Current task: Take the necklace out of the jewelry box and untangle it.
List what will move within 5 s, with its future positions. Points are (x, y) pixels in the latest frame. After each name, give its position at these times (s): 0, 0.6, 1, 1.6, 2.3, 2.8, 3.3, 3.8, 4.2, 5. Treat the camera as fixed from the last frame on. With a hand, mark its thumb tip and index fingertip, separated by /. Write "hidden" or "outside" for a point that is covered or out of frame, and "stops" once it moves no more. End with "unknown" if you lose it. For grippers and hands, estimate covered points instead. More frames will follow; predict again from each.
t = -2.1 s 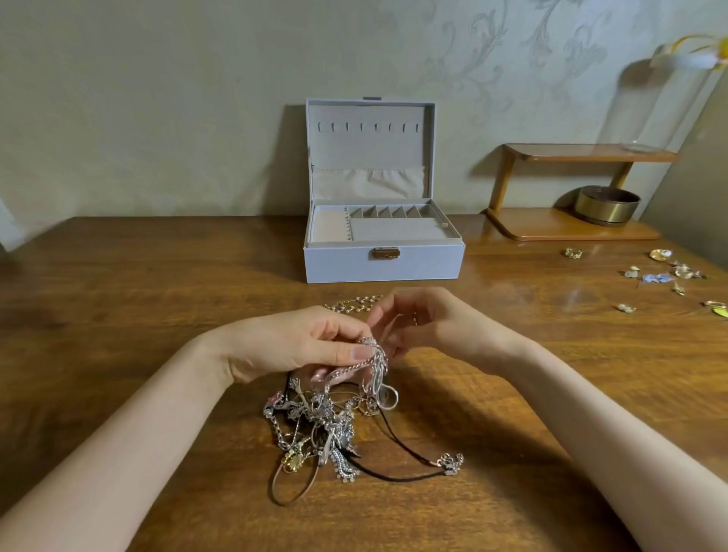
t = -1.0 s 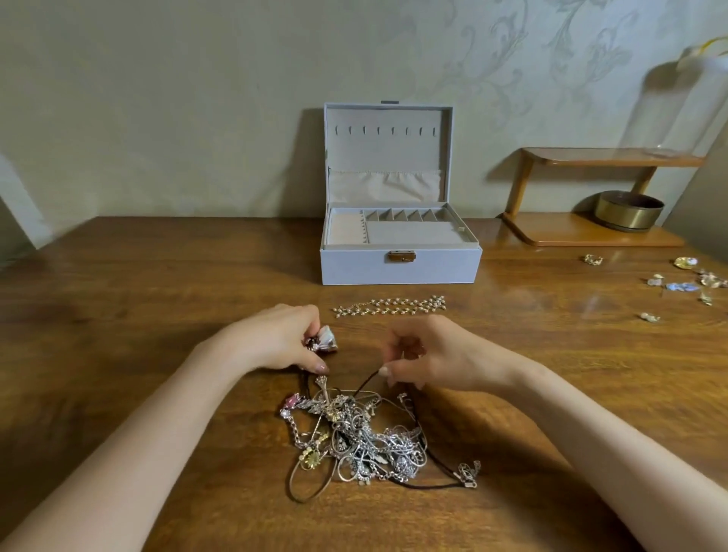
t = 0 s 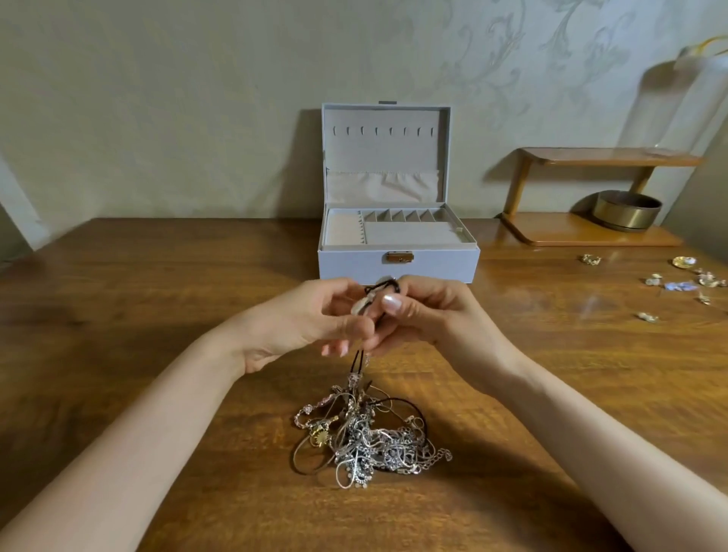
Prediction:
tangled bunch of necklaces: (370, 438) (362, 418) (377, 423) (395, 430) (380, 432) (386, 424) (381, 415) (380, 416) (389, 415) (389, 415)
black cord necklace with silver bow: (373, 296) (446, 218) (483, 306) (470, 333) (484, 380) stops
silver cross pendant necklace: (328, 383) (328, 383) (328, 383) (328, 383) hidden hidden (408, 365) (401, 356) (399, 337) (410, 316)
left hand: (385, 335)/(389, 315) (380, 377)/(382, 375) (402, 372)/(400, 374) (394, 441)/(412, 401) (369, 398)/(379, 389) (388, 383)/(385, 372) (388, 375)/(380, 376) (401, 366)/(388, 364) (388, 348)/(378, 352) (394, 334)/(381, 337)
right hand: (384, 302)/(369, 319) (482, 227)/(461, 240) (463, 251)/(454, 281) (480, 332)/(483, 349) (408, 411)/(409, 395) (421, 371)/(430, 365) (416, 353)/(423, 350) (399, 354)/(411, 353) (430, 343)/(427, 324) (421, 341)/(403, 321)

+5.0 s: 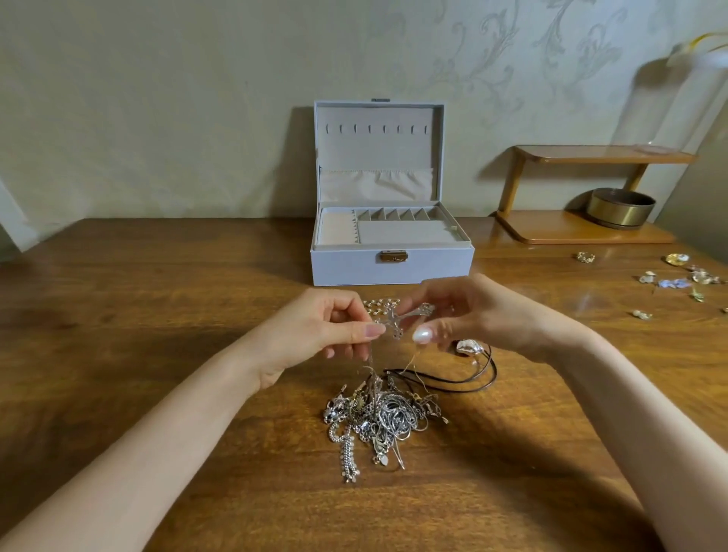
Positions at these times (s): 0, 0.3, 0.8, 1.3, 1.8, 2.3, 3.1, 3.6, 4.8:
tangled bunch of necklaces: (382, 417) (382, 417) (385, 416) (396, 423) (404, 419) (405, 422) (403, 412) (414, 411) (400, 421)
silver cross pendant necklace: (400, 318) (407, 275) (310, 230) (286, 288) (266, 313) (294, 330) (294, 329) (296, 330) (315, 334)
left hand: (387, 335)/(374, 338) (394, 304)/(384, 314) (311, 250)/(313, 257) (285, 286)/(286, 306) (277, 318)/(253, 328) (409, 402)/(394, 383) (405, 367)/(396, 361) (413, 404)/(400, 414) (421, 402)/(428, 392)
right hand: (414, 342)/(396, 321) (384, 354)/(376, 337) (376, 366)/(377, 377) (387, 357)/(390, 375) (387, 363)/(395, 376) (383, 313)/(398, 331) (396, 339)/(401, 346) (415, 277)/(419, 294) (417, 276)/(419, 295)

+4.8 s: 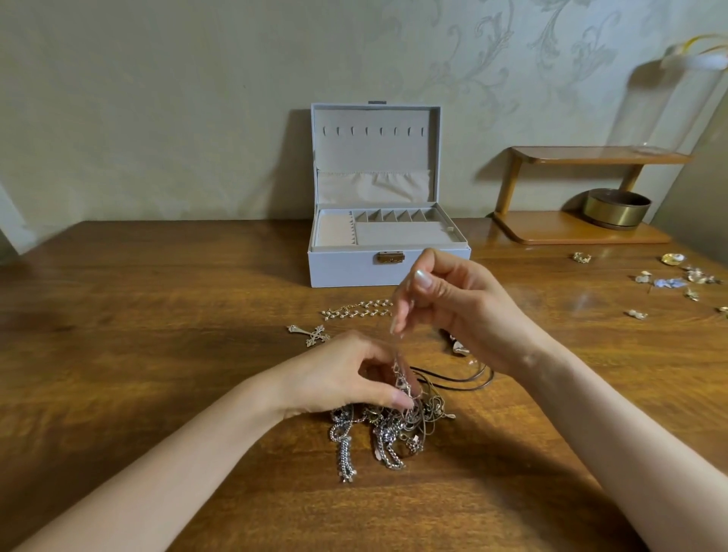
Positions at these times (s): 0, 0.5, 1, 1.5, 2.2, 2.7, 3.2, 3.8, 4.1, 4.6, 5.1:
left hand: (417, 402)/(424, 392) (401, 372)/(404, 371) (398, 347)/(394, 362) (396, 372)/(395, 362) (398, 362)/(402, 358) (403, 360)/(395, 357) (400, 356)/(396, 346) (413, 358)/(406, 358) (408, 351)/(405, 356) (398, 418)/(414, 359) (417, 369)/(422, 344)
right hand: (412, 277)/(414, 296) (405, 291)/(414, 301) (412, 382)/(408, 374) (409, 349)/(416, 352) (410, 346)/(411, 351) (413, 352)/(411, 357) (416, 333)/(419, 341) (413, 320)/(415, 329) (408, 335)/(409, 343) (420, 308)/(422, 317) (415, 325)/(414, 334)

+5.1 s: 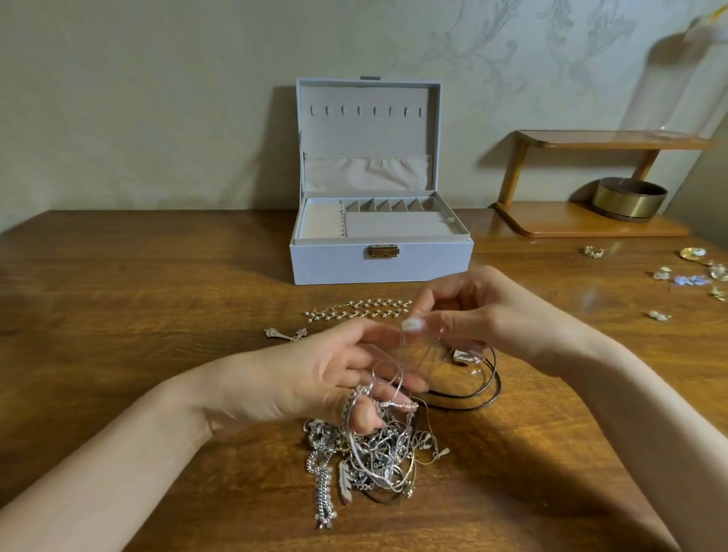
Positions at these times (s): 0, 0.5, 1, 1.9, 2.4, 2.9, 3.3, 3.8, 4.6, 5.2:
black cord necklace with silver bow: (466, 356) (466, 356) (466, 356) (466, 356) (466, 356) (466, 356) (466, 356) (487, 388) (485, 405) (518, 472)
silver cross pendant necklace: (288, 335) (287, 336) (300, 347) (282, 337) (256, 350) (254, 356) (260, 357) (296, 346) (290, 353) (252, 365)
left hand: (411, 399)/(418, 356) (372, 401)/(412, 413) (310, 341)/(302, 338) (291, 348)/(289, 332) (250, 346)/(262, 344) (246, 355)/(258, 351) (278, 344)/(277, 326) (304, 349)/(304, 341) (296, 350)/(297, 347) (283, 353)/(283, 348)
right hand: (409, 334)/(409, 343) (428, 270)/(428, 285) (472, 249)/(463, 259) (512, 235)/(507, 245) (507, 337)/(523, 339) (533, 337)/(536, 332) (499, 312)/(500, 305) (458, 375)/(450, 358) (454, 388)/(454, 356) (475, 357)/(475, 337)

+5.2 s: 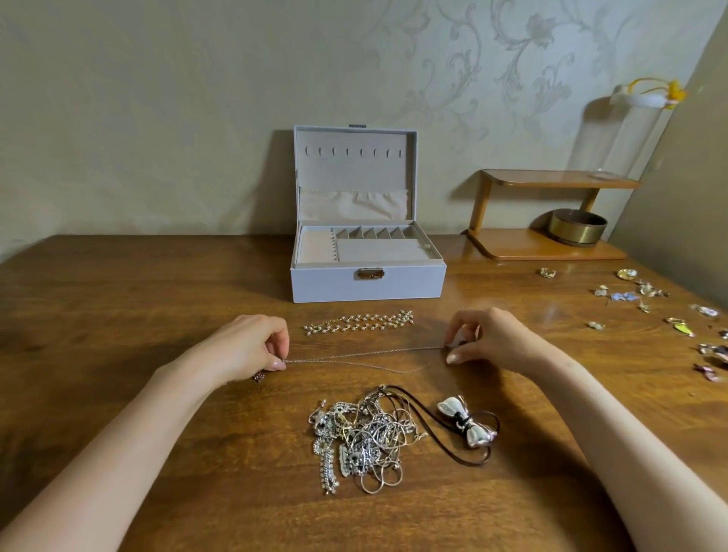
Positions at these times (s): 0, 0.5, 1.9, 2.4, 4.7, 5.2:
tangled bunch of necklaces: (366, 437) (366, 437) (381, 476) (360, 488) (406, 484) (402, 473)
silver cross pendant necklace: (264, 371) (360, 358) (256, 366) stops
left hand: (286, 363)/(286, 358) (337, 368)/(340, 318) (369, 497)/(365, 447) (350, 443)/(354, 436) unknown
right hand: (448, 363)/(448, 346) (405, 333)/(387, 315) (399, 448)/(385, 424) (378, 503)/(354, 466) (398, 423)/(398, 419) (397, 436)/(402, 417)

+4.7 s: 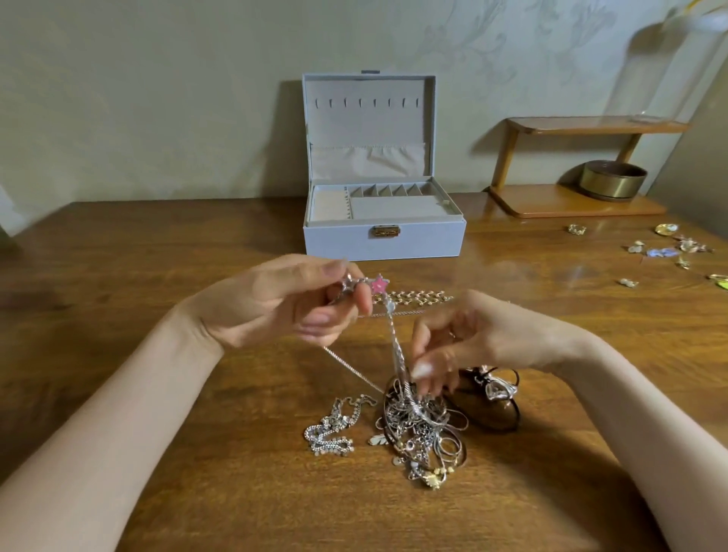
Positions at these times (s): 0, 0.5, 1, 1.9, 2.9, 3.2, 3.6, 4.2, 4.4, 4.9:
tangled bunch of necklaces: (421, 430) (417, 421) (436, 400) (447, 415) stops
silver necklace with pink star: hidden hidden (339, 299) (402, 344) (312, 488) stops
silver rhinestone bracelet: (332, 430) (332, 430) (332, 430) (330, 432) (445, 278) (412, 297) (403, 306) (382, 289) (381, 325) (369, 287)
right hand: (414, 374)/(414, 370) (413, 388)/(418, 369) (412, 323)/(405, 337) (357, 400)/(349, 394) (446, 252)/(448, 253) (417, 277)/(425, 275) (440, 262)/(435, 258) (461, 305)/(450, 287) (471, 313)/(451, 304) (487, 285)/(477, 273)

